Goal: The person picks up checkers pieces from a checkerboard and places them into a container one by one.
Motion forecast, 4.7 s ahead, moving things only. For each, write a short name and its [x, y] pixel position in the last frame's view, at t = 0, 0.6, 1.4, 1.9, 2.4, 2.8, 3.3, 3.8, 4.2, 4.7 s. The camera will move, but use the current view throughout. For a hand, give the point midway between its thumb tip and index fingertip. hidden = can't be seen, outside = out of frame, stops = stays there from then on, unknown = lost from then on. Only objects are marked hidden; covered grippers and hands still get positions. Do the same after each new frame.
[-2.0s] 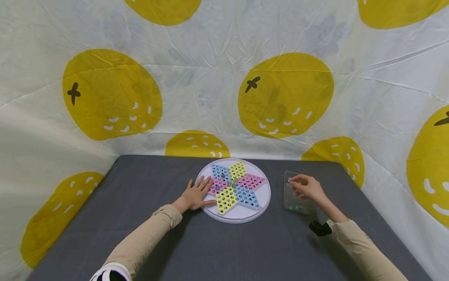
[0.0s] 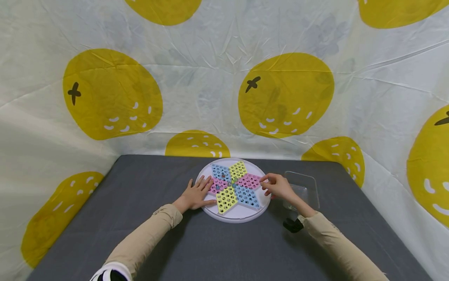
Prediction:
glass marble: [235, 187] [235, 187] [235, 187] [235, 187] [235, 187] [235, 187] [234, 186] [238, 185] [243, 186] [251, 186]
right hand: [265, 184] [256, 186] [244, 187] [241, 188] [239, 188] [239, 187] [239, 187] [244, 188] [248, 189] [256, 189]

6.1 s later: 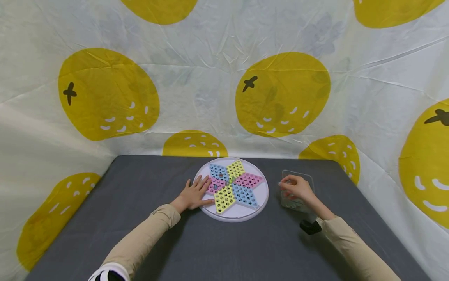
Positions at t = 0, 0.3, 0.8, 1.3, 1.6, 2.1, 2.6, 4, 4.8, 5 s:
glass marble: [279, 183] [287, 181] [294, 182] [298, 183] [288, 197] hidden hidden hidden hidden hidden
right hand: [285, 184] [292, 183] [301, 182] [304, 183] [304, 182] [291, 177] [277, 174] [243, 178] [239, 179] [238, 179]

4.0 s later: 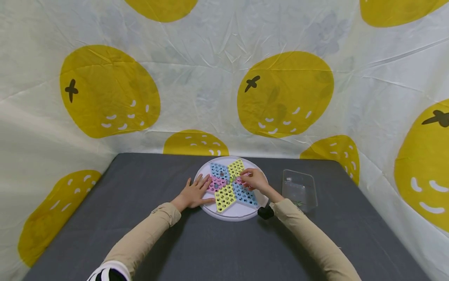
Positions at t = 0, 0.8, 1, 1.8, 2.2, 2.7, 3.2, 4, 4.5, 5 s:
green glass marble: [233, 179] [233, 179] [233, 179] [235, 178] [239, 177] [244, 177] [254, 177] [275, 181] [289, 181] [300, 181]
right hand: [244, 177] [240, 179] [239, 179] [240, 179] [243, 178] [248, 179] [259, 179] [281, 182] [295, 182] [306, 182]

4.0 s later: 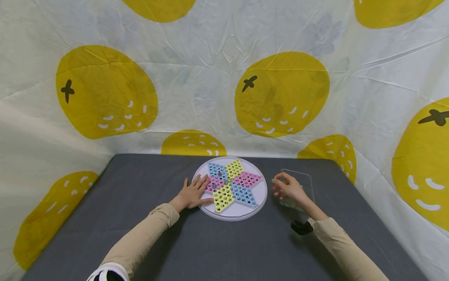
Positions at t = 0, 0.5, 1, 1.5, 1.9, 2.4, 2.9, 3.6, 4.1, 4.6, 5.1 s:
green glass marble: [273, 180] [287, 180] [297, 181] [300, 183] [300, 184] hidden hidden hidden hidden hidden hidden
right hand: [278, 181] [292, 181] [303, 181] [306, 183] [305, 184] [304, 184] [293, 183] [275, 181] [261, 181] [248, 184] [237, 183]

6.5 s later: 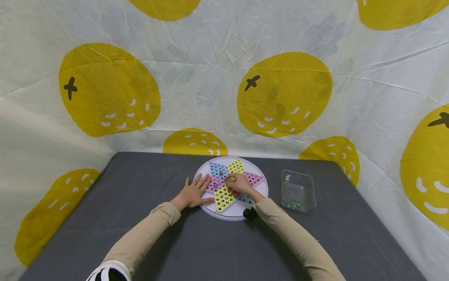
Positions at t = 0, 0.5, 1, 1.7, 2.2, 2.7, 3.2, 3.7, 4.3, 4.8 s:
green glass marble: [226, 182] [226, 182] [227, 182] [230, 182] [237, 181] [249, 182] [262, 181] [272, 179] [286, 178] [291, 179]
right hand: [229, 183] [229, 183] [229, 183] [234, 184] [242, 185] [254, 185] [266, 183] [278, 182] [292, 180] [296, 180]

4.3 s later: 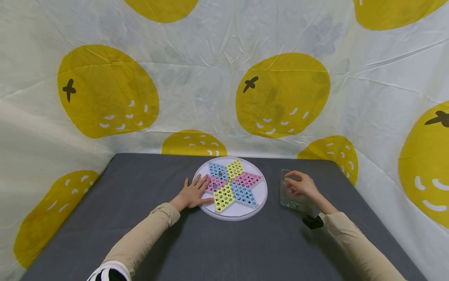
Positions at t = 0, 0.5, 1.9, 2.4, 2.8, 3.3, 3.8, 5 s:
right hand: [291, 179] [295, 179] [275, 175] [257, 175] [247, 174] [239, 174] [234, 179] [232, 182]

